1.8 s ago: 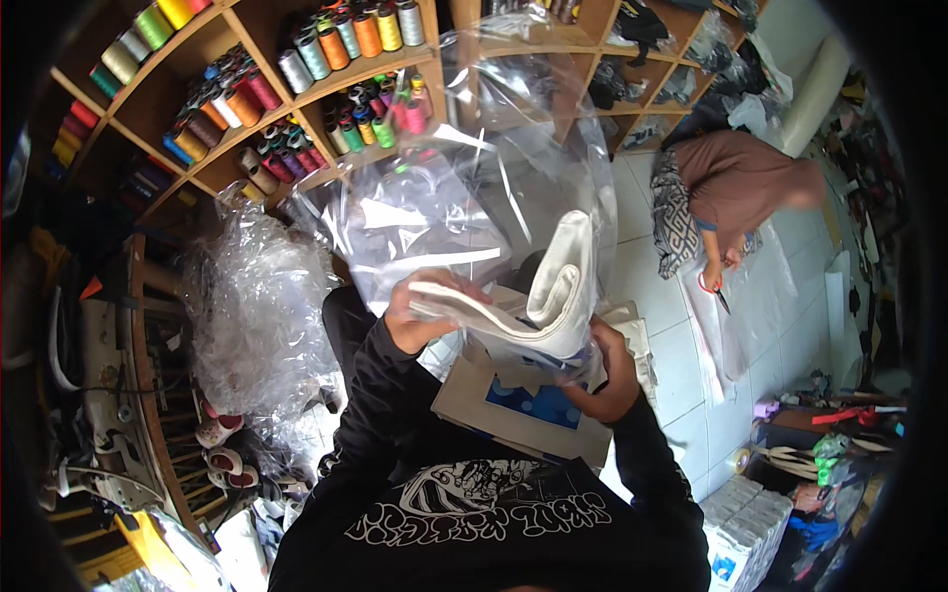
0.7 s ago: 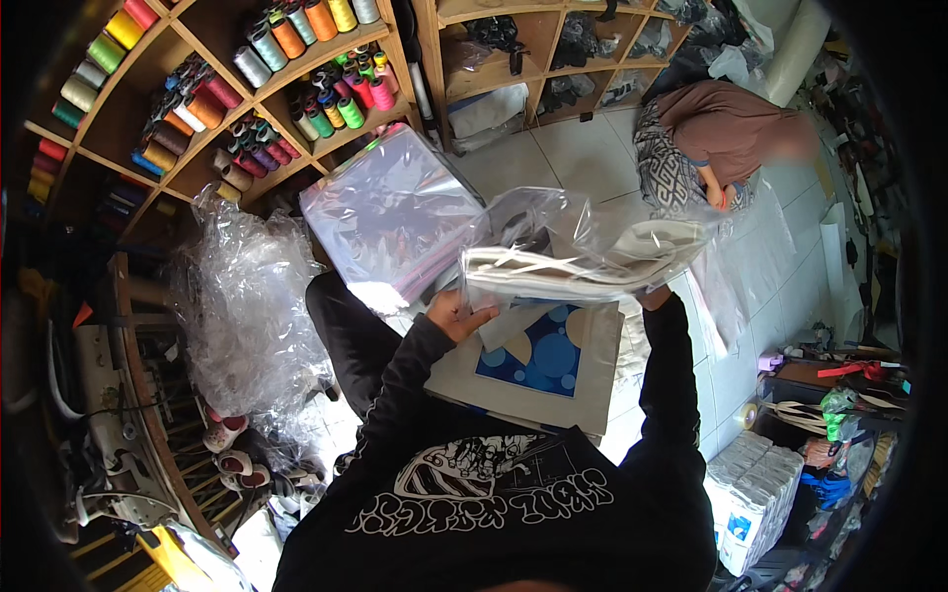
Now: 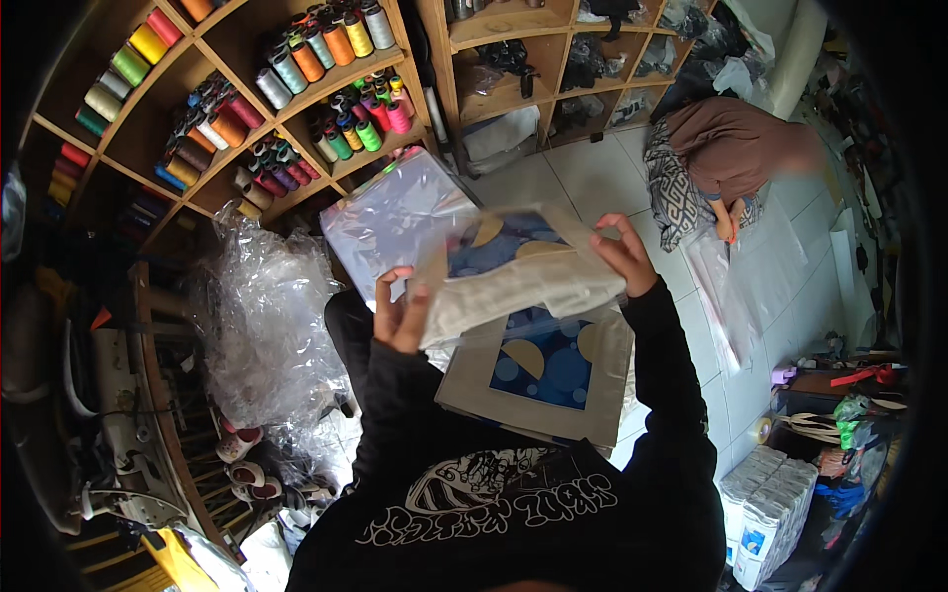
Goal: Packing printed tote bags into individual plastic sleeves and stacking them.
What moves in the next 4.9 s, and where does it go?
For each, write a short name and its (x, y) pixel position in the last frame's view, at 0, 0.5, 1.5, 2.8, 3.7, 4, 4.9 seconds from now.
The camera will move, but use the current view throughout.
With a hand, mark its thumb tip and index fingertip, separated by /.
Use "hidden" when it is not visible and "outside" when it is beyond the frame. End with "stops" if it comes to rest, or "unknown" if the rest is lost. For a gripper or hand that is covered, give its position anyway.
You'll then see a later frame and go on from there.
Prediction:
cream tote bag with blue print: (511, 269) (497, 299) (481, 259) (404, 199) stops
clear plastic sleeve: (511, 266) (497, 302) (481, 262) (411, 217) stops
left hand: (420, 292)/(403, 266) (347, 322)/(360, 315) (309, 276)/(313, 269) (364, 295)/(364, 282) (473, 254)/(477, 245) (464, 257)/(477, 248) (475, 257)/(472, 254)
right hand: (596, 246)/(596, 223) (629, 295)/(616, 289) (647, 242)/(648, 243) (504, 234)/(504, 232) (480, 256)/(475, 254) (475, 256)/(483, 250) (478, 258)/(474, 258)

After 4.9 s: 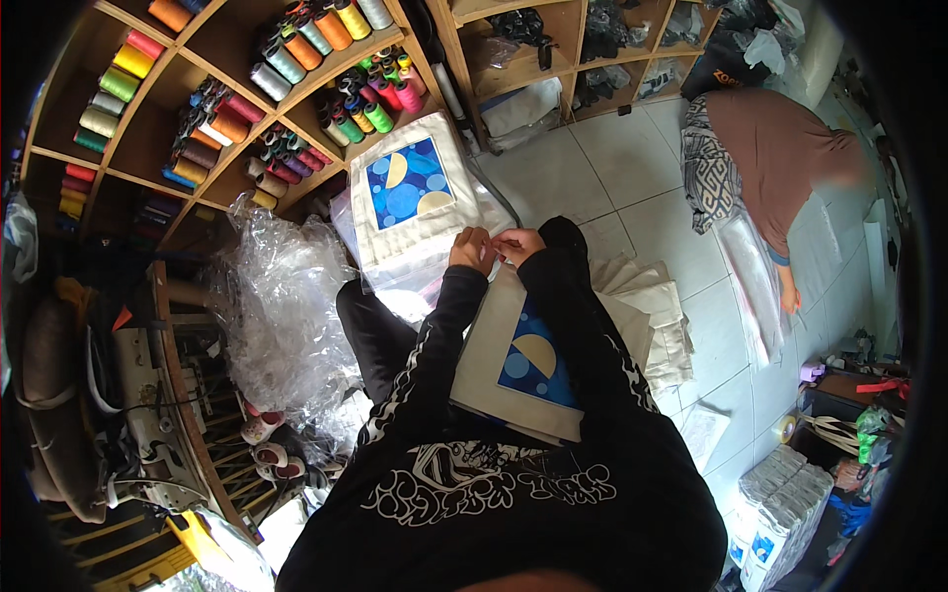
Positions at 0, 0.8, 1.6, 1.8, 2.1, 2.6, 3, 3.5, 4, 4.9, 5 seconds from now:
clear plastic sleeve: (415, 201) (415, 202) (414, 201) (413, 201) (414, 202) (414, 202) (413, 201) (412, 201) (415, 203) (390, 208) (439, 202)
left hand: (490, 243)/(487, 240) (489, 242)/(486, 238) (487, 243)/(482, 237) (488, 243)/(484, 235) (488, 245)/(484, 237) (489, 248)/(484, 241) (486, 242)/(480, 239) (483, 243)/(480, 238) (483, 247)/(479, 242) (261, 385)/(259, 389) (232, 464)/(222, 465)

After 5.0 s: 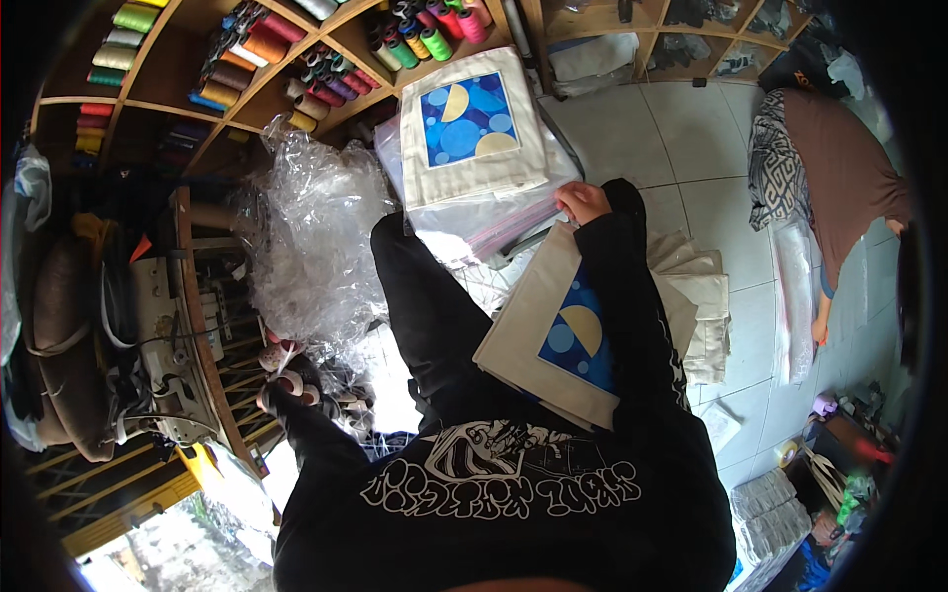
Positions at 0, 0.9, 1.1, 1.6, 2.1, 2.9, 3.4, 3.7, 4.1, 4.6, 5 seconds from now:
cream tote bag with blue print: (470, 124) (470, 124) (470, 124) (460, 119) (458, 120) (453, 126) (455, 123) (455, 122) (448, 126) stops
clear plastic sleeve: (472, 141) (435, 144) (443, 145) (443, 138) (443, 136) (443, 137) (448, 133) (449, 130) (440, 131) (436, 122) (441, 123)
left hand: (240, 418)/(231, 418) (308, 359)/(284, 343) (342, 302)/(320, 288) (388, 230)/(389, 221) (393, 226)/(394, 219) (384, 217)/(388, 215) (387, 210)/(392, 215) (394, 207)/(392, 212) (395, 186)/(379, 167) (452, 166)/(439, 137) (452, 170)/(424, 142)
right hand: (547, 193)/(546, 196) (545, 185)/(546, 176) (555, 188)/(551, 172) (545, 188)/(537, 173) (540, 188)/(541, 183) (543, 179)/(544, 176) (536, 164)/(543, 171) (531, 164)/(546, 170) (504, 147)/(512, 135) (473, 154)/(471, 122) (464, 167)/(464, 131)

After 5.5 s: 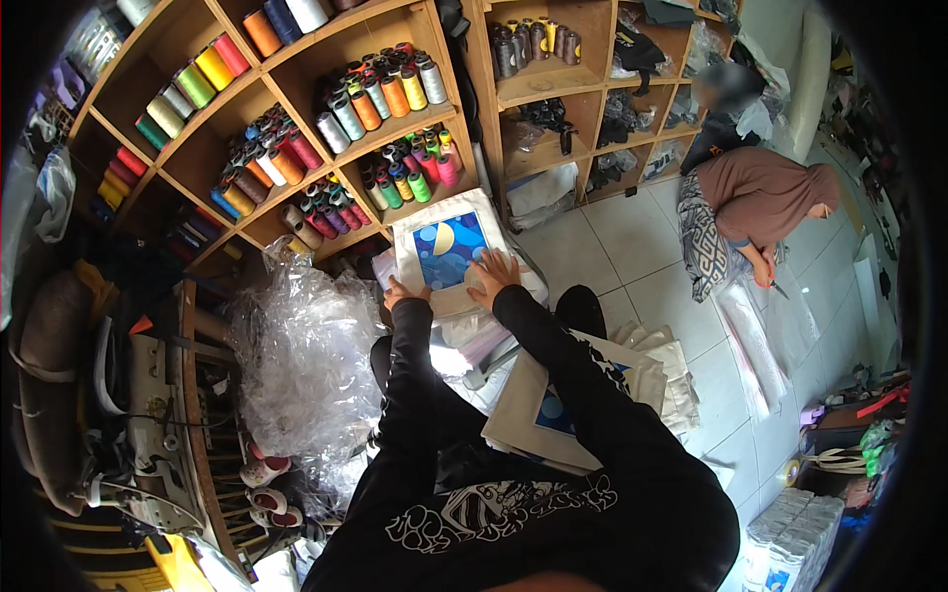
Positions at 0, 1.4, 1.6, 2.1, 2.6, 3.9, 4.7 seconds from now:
cream tote bag with blue print: (450, 255) (610, 266) (597, 269) (589, 272) stops
clear plastic sleeve: (450, 255) (610, 266) (597, 269) (589, 272) stops
cream tote bag with blue print: (551, 411) (570, 398) (561, 398) (573, 394) (580, 393) (574, 394) (546, 406)
clear plastic sleeve: hidden hidden hidden hidden hidden (478, 285) (437, 256)
left hand: (429, 291)/(390, 278) (531, 414)/(502, 377) (532, 413)/(505, 381) (531, 410)/(518, 380) (524, 407)/(505, 371) (464, 295)/(457, 292) (404, 261)/(408, 260)
right hand: (469, 291)/(473, 259) (615, 261)/(621, 263) (608, 273)/(614, 278) (612, 271)/(613, 274) (654, 317)/(658, 312) (591, 352)/(606, 326) (444, 250)/(441, 247)

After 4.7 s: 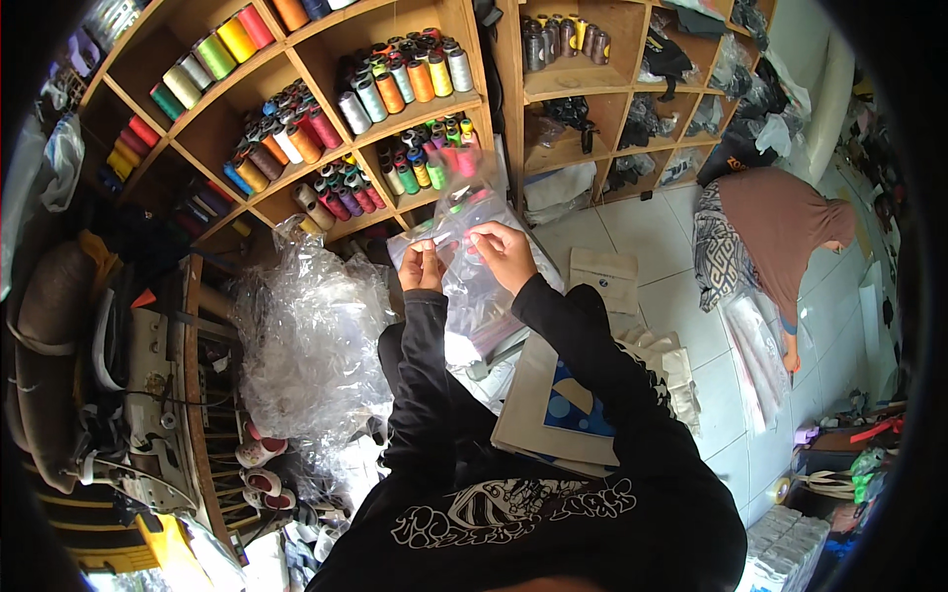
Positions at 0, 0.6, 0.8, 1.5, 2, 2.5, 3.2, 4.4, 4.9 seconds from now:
clear plastic sleeve: (462, 244) (470, 261) (470, 264) (459, 274) (464, 262) (484, 258) (476, 260) stops
left hand: (427, 246)/(431, 246) (426, 258)/(434, 251) (422, 264)/(444, 257) (428, 297)/(384, 286) (440, 264)/(434, 255) (452, 251)/(451, 240) (458, 295)/(458, 284) (450, 328)/(454, 324) (440, 339)/(442, 337)
right hand: (470, 239)/(467, 235) (461, 282)/(458, 264) (455, 276)/(456, 246) (474, 226)/(460, 213) (463, 287)/(440, 271) (490, 277)/(486, 266) (472, 267)/(461, 238) (445, 297)/(439, 267) (448, 283)/(451, 263)

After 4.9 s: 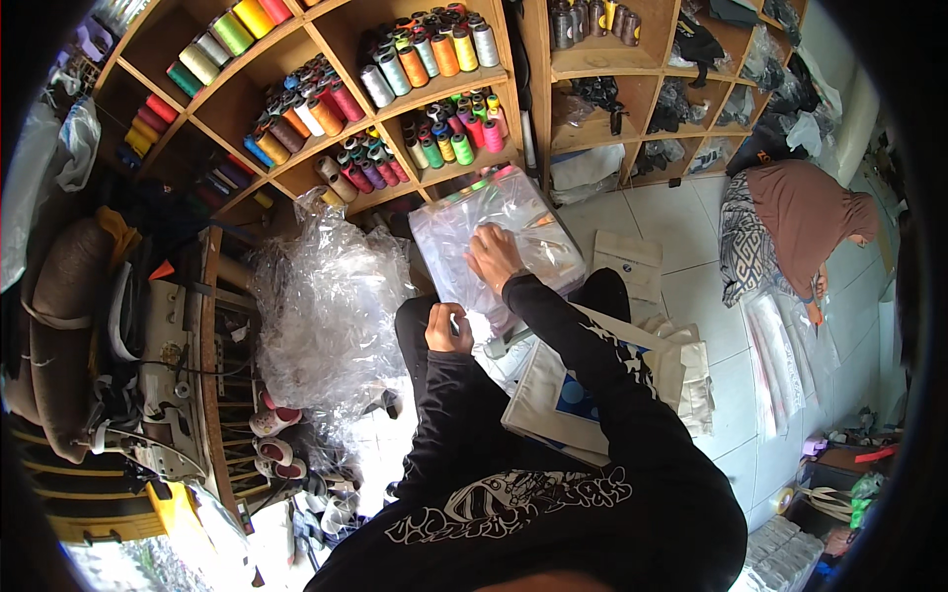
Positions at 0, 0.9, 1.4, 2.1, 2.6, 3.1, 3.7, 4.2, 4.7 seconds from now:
cream tote bag with blue print: (572, 394) (572, 394) (572, 394) (607, 381) (617, 386) (649, 328) (601, 416) (579, 427) (585, 424)
left hand: (456, 317)/(457, 314) (474, 299)/(470, 284) (504, 293)/(497, 270) (473, 285)/(486, 279) (464, 276)/(477, 259) (474, 275)/(483, 258) (469, 287)/(481, 274) (461, 298)/(485, 276) (472, 302)/(489, 288)
right hand: (467, 259)/(471, 240) (468, 252)/(484, 215) (484, 258)/(493, 219) (615, 379)/(628, 326) (652, 375)/(655, 354) (721, 399)/(704, 358) (625, 416)/(616, 413) (604, 449)/(593, 417) (607, 446)/(592, 413)

